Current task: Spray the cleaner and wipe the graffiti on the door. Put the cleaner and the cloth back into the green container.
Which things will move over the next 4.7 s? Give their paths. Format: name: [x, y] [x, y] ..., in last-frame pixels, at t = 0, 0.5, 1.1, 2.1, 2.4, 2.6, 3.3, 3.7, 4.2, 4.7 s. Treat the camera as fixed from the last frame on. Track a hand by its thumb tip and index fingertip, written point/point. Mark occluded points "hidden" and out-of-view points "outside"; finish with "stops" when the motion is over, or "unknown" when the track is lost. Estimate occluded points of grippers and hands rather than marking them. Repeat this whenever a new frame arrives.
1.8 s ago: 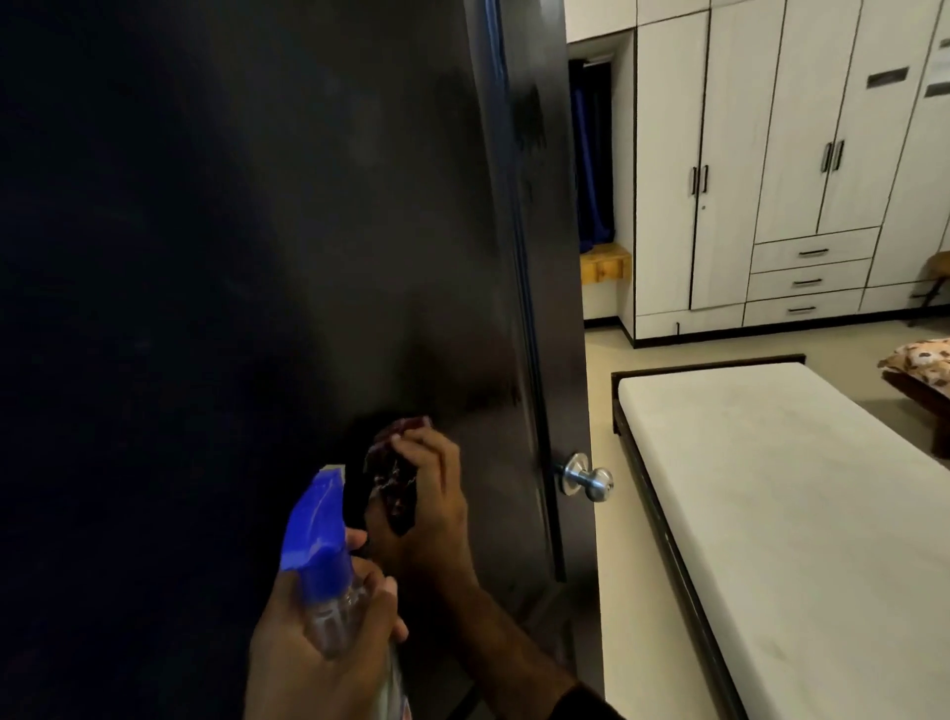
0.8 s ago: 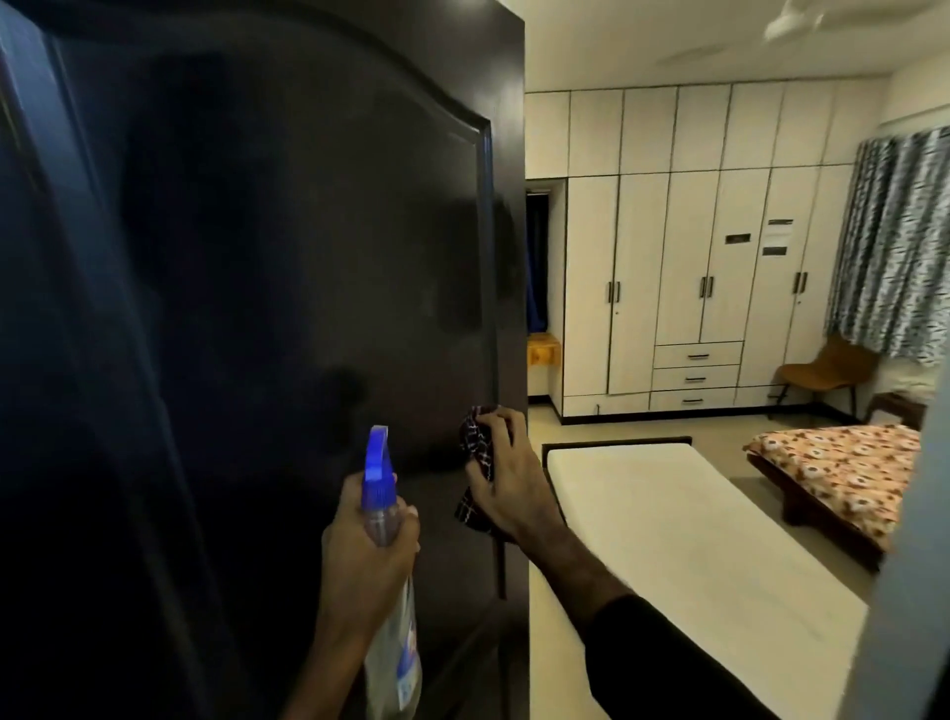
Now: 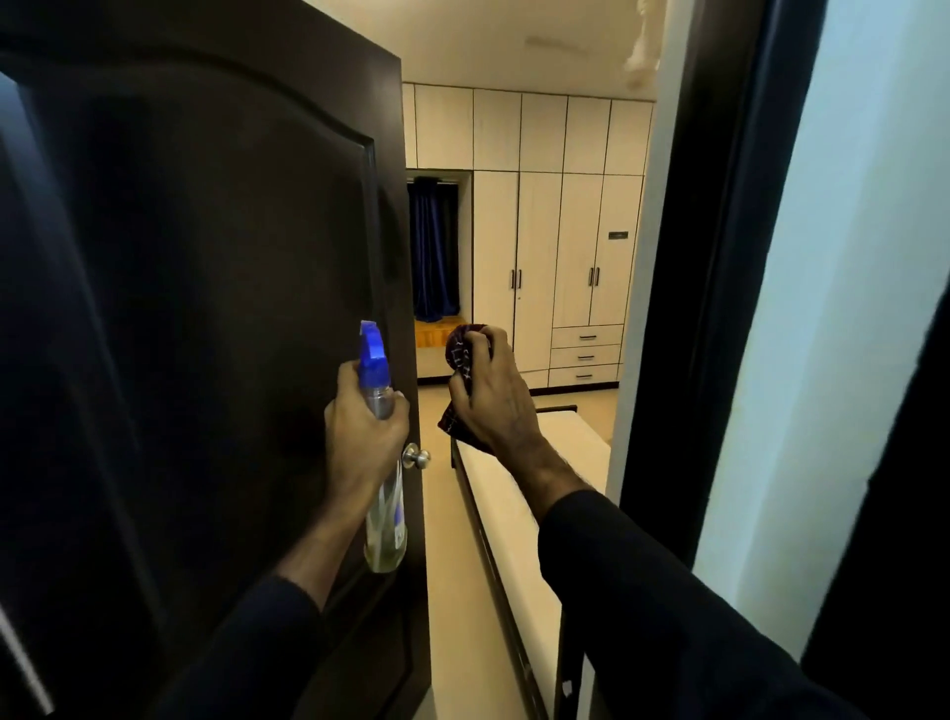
clear spray bottle with blue trigger: [382, 453] [409, 458] [732, 690] hidden hidden hidden hidden hidden hidden hidden
dark patterned cloth: [463, 380] [530, 386] outside hidden hidden hidden hidden hidden hidden hidden
left hand: [404, 396]/[378, 369] [443, 400]/[416, 365] [789, 592]/[747, 524] unknown
right hand: [452, 373]/[467, 336] [517, 387]/[541, 342] outside unknown

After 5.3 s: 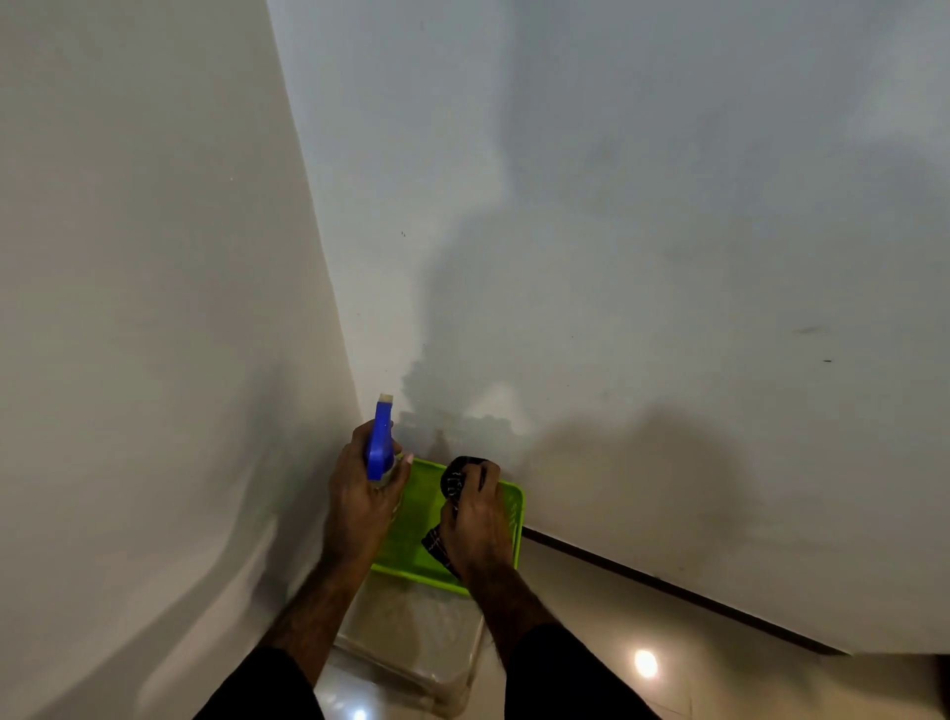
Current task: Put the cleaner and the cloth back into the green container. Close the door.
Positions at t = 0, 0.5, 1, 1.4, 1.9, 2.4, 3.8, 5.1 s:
clear spray bottle with blue trigger: [380, 468] [392, 486] [389, 489] [384, 502] [384, 502] [384, 502] hidden hidden
dark patterned cloth: [453, 505] [462, 522] [463, 531] [508, 561] [508, 561] hidden hidden hidden
left hand: [411, 459]/[391, 432] [419, 476]/[401, 448] [425, 491]/[381, 439] [370, 489]/[337, 408] outside unknown
right hand: [451, 502]/[462, 473] [456, 516]/[465, 487] [440, 526]/[473, 487] [456, 446]/[492, 403] [427, 37]/outside unknown

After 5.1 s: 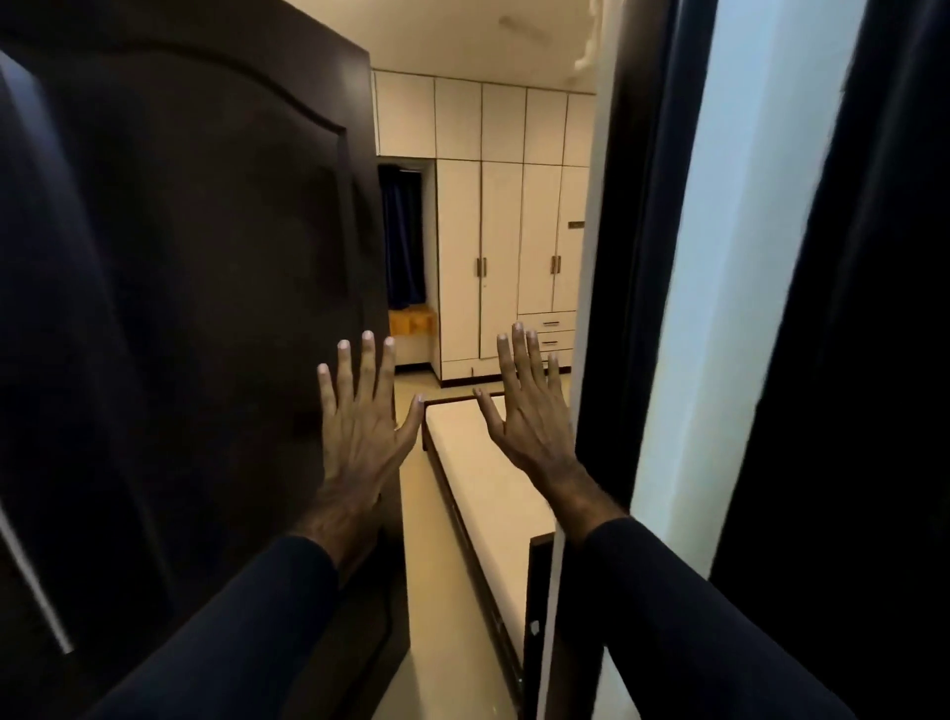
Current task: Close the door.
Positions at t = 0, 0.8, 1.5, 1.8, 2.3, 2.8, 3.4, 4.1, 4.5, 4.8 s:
dark wooden door with silver knob: [200, 401] [200, 401] [200, 401] [200, 401] [288, 353] [305, 352] [331, 370] [353, 392] [372, 410] [369, 431]
left hand: [418, 396]/[383, 342] [382, 407]/[372, 372] [386, 425]/[378, 398] [381, 423]/[383, 412] [388, 434]/[385, 422] [405, 422]/[402, 400] [439, 443]/[436, 413] [463, 476]/[463, 437] [469, 505]/[471, 461] [459, 523]/[460, 475]
right hand: [481, 388]/[507, 335] [415, 398]/[427, 370] [397, 427]/[400, 400] [399, 437]/[398, 418] [396, 435]/[395, 424] [415, 444]/[418, 431] [456, 459]/[459, 445] [501, 498]/[505, 481] [519, 529]/[525, 511] [537, 543]/[541, 529]

